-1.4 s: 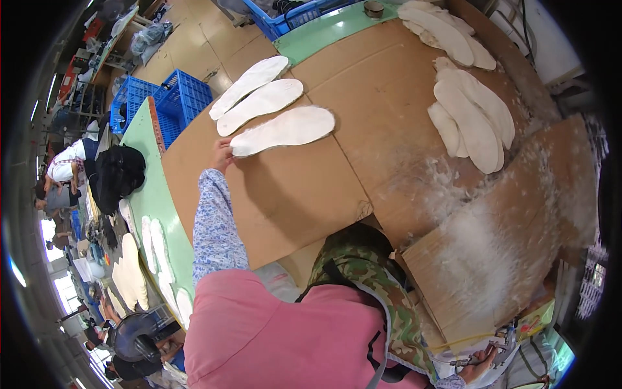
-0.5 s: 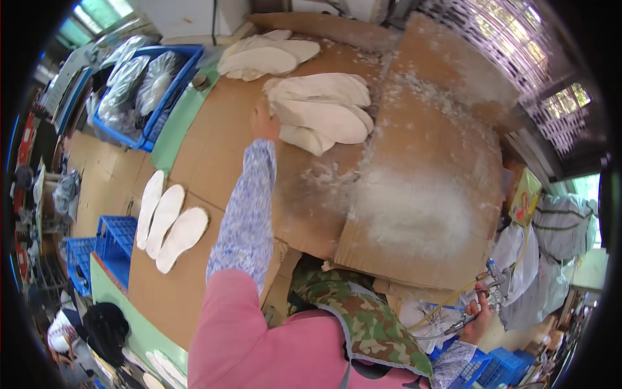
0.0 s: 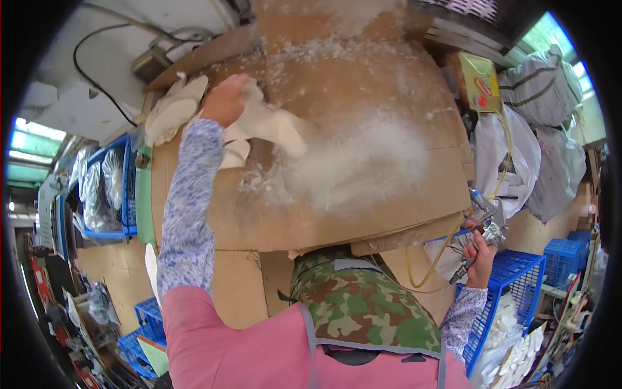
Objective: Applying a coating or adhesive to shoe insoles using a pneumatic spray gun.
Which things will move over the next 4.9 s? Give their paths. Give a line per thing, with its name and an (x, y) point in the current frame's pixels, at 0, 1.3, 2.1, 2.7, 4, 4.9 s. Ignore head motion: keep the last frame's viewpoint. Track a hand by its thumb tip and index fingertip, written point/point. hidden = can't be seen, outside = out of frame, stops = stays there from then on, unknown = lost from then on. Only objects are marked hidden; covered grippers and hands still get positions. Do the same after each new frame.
metal pneumatic spray gun: (489, 224) (431, 180) (440, 154) (419, 165) (380, 199) (461, 166)
white fleece-backed insole: (270, 123) (364, 159) (362, 167) (361, 162) (355, 168) (363, 163)
left hand: (239, 94)/(245, 82) (359, 182)/(366, 164) (380, 187)/(386, 166) (358, 206)/(359, 182) (331, 228)/(329, 213) (323, 192)/(319, 186)
right hand: (478, 232)/(477, 223) (428, 202)/(422, 195) (436, 176)/(438, 170) (418, 188)/(421, 183) (385, 219)/(386, 211) (456, 176)/(450, 171)

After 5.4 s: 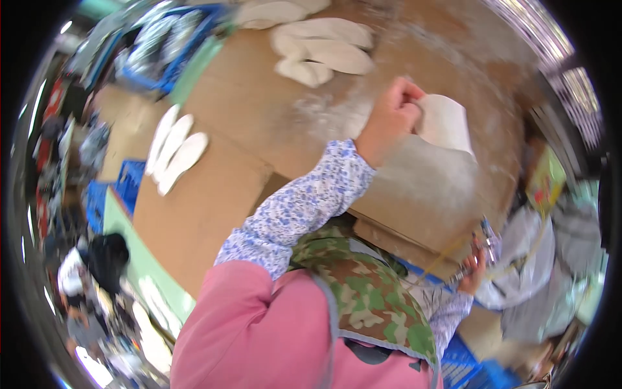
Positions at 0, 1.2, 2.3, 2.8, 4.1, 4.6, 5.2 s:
metal pneumatic spray gun: (486, 247) (483, 222) (475, 273) (477, 285) (476, 226) (479, 268) (469, 226)
white fleece-backed insole: (442, 123) (202, 178) stops
white fleece-backed insole: (303, 72) (303, 72) (321, 29) (466, 122) (392, 135) (418, 168) (410, 168)
left hand: (412, 112)/(417, 101) (168, 197)/(159, 197) (301, 7)/(308, 3) (425, 93)/(436, 91) (400, 146)/(414, 140) (421, 190)/(434, 182) (428, 199)/(445, 195)
right hand: (484, 249)/(479, 239) (479, 227)/(472, 218) (457, 281)/(464, 269) (462, 290)/(469, 277) (460, 235)/(458, 227) (461, 274)/(462, 264) (450, 241)/(451, 232)

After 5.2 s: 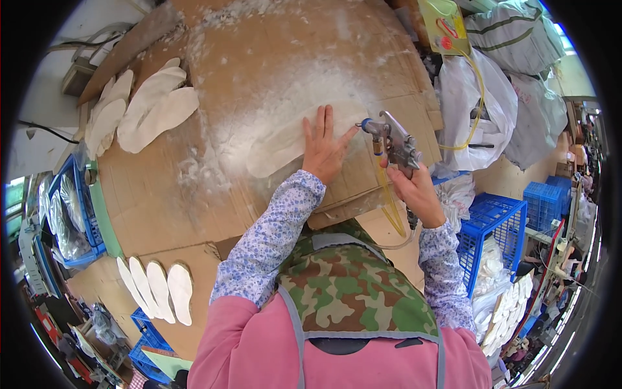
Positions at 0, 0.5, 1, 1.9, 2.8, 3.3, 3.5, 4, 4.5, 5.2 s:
metal pneumatic spray gun: (397, 142) (406, 140) (374, 144) (309, 170) (338, 163) (399, 145) (430, 142) (445, 129) (403, 116) (400, 139)
white fleece-backed insole: (303, 139) (306, 136) (303, 136) (296, 138) (297, 139) (303, 137) (305, 135) (186, 232) (210, 293) (198, 282)
left hand: (343, 146)/(355, 129) (340, 152)/(351, 134) (312, 167)/(320, 145) (276, 195)/(282, 173) (262, 171)/(252, 158) (257, 166)/(253, 156) (257, 158)/(260, 149) (179, 233)/(175, 209) (218, 324)/(210, 318) (151, 184)/(147, 177)
right hand: (391, 172)/(385, 162) (398, 166)/(400, 156) (371, 169)/(374, 160) (317, 195)/(316, 181) (338, 189)/(338, 178) (391, 170)/(390, 165) (416, 159)/(411, 152) (431, 145)/(426, 133) (396, 139)/(389, 122) (400, 162)/(394, 146)

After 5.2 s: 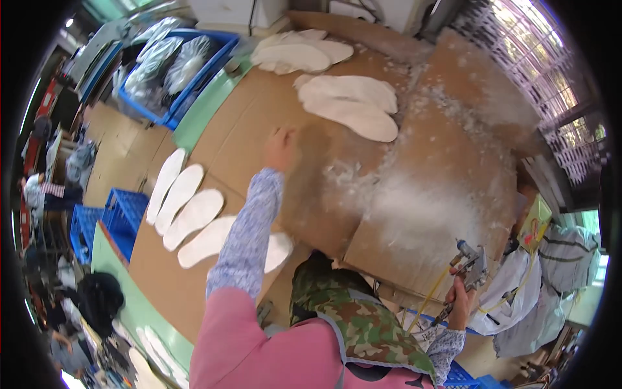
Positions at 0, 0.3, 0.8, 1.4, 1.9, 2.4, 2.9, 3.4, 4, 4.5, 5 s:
metal pneumatic spray gun: (469, 265) (467, 288) (465, 292) (456, 263) (445, 251) (463, 249) (445, 244) (423, 245) (392, 249) (408, 244) (444, 236)
white fleece-backed insole: (353, 115) (353, 115) (440, 124) (399, 214) (397, 217) (401, 216) stops
left hand: (288, 137)/(290, 130) (300, 107)/(297, 103) (427, 100)/(429, 81) (360, 217)/(363, 198) (392, 240)/(412, 230) (395, 239)/(412, 230) (381, 240)/(396, 227) (357, 246)/(372, 231) (351, 251)/(366, 234) (352, 250)/(366, 233) (350, 229)/(350, 211)
right hand: (461, 278)/(461, 268) (455, 293)/(457, 285) (452, 297)/(454, 289) (443, 277)/(445, 265) (439, 265)/(441, 260) (451, 262)/(455, 258) (436, 260)/(440, 255) (416, 261)/(419, 256) (392, 266)/(396, 257) (403, 261)/(408, 253) (433, 254)/(436, 249)

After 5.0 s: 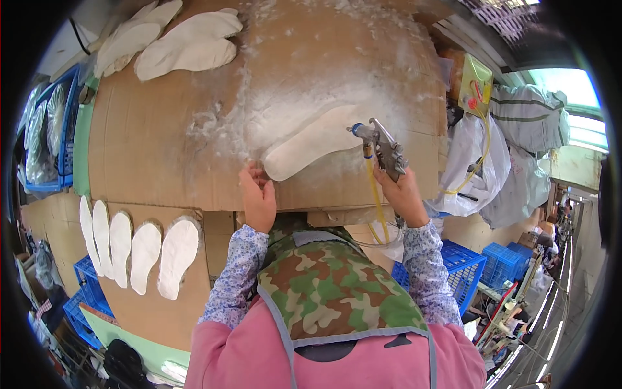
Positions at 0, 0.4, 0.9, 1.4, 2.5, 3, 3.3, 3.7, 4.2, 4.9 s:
metal pneumatic spray gun: (383, 147) (411, 149) (437, 160) (399, 139) (255, 192) (288, 184) (362, 190) (433, 189) (438, 202) (435, 198)
white fleece-backed insole: (317, 139) (322, 138) (321, 121) (84, 302) (124, 307) (119, 312) stops
white fleece-backed insole: (184, 41) (184, 41) (184, 41) (184, 41) (184, 41) (184, 41) (184, 41) (194, 39) outside (348, 135)
left hand: (268, 183)/(258, 164) (269, 175)/(257, 156) (285, 147)/(281, 117) (91, 319)/(75, 296) (146, 337)/(144, 337) (122, 316)/(125, 316) (130, 164)/(132, 158) (160, 59)/(150, 60) outside (272, 153)/(279, 127)
right hand: (376, 172)/(378, 165) (400, 167)/(400, 162) (427, 172)/(420, 164) (394, 165)/(387, 146) (266, 218)/(262, 205) (295, 214)/(290, 204) (356, 214)/(351, 204) (421, 212)/(423, 196) (424, 217)/(425, 203) (422, 215)/(421, 201)

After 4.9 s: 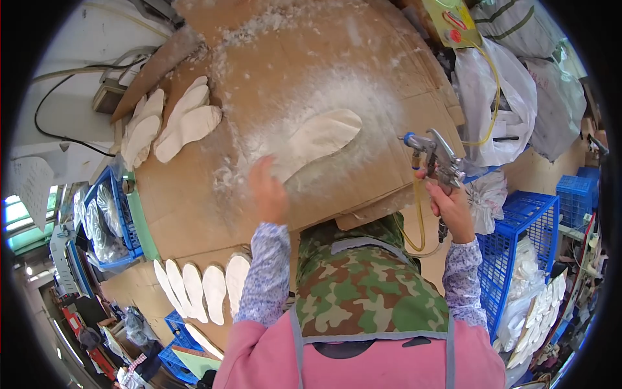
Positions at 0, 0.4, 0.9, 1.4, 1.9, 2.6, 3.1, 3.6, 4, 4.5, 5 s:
metal pneumatic spray gun: (438, 159) (406, 147) (414, 149) (391, 138) (380, 132) (362, 144) (375, 130) (326, 157) (297, 185) (321, 172) (372, 141)
white fleece-backed insole: (313, 142) (303, 150) (304, 149) (303, 149) (303, 148) (304, 147) (300, 145) (292, 153) (292, 154) (292, 154) (300, 149)
left hand: (276, 180)/(270, 158) (346, 147)/(351, 126) (343, 134)/(355, 120) (339, 148)/(349, 130) (330, 161)/(340, 144) (317, 173)/(326, 153) (297, 188)/(303, 167) (282, 204)/(282, 181) (283, 209)/(281, 187) (271, 202)/(264, 188) (271, 188)/(260, 176)
right hand: (430, 184)/(425, 169) (403, 172)/(397, 160) (409, 173)/(403, 161) (389, 162)/(382, 156) (382, 156)/(384, 144) (367, 167)/(367, 157) (372, 154)/(375, 146) (331, 182)/(331, 172) (307, 203)/(307, 189) (327, 194)/(326, 181) (369, 167)/(369, 159)

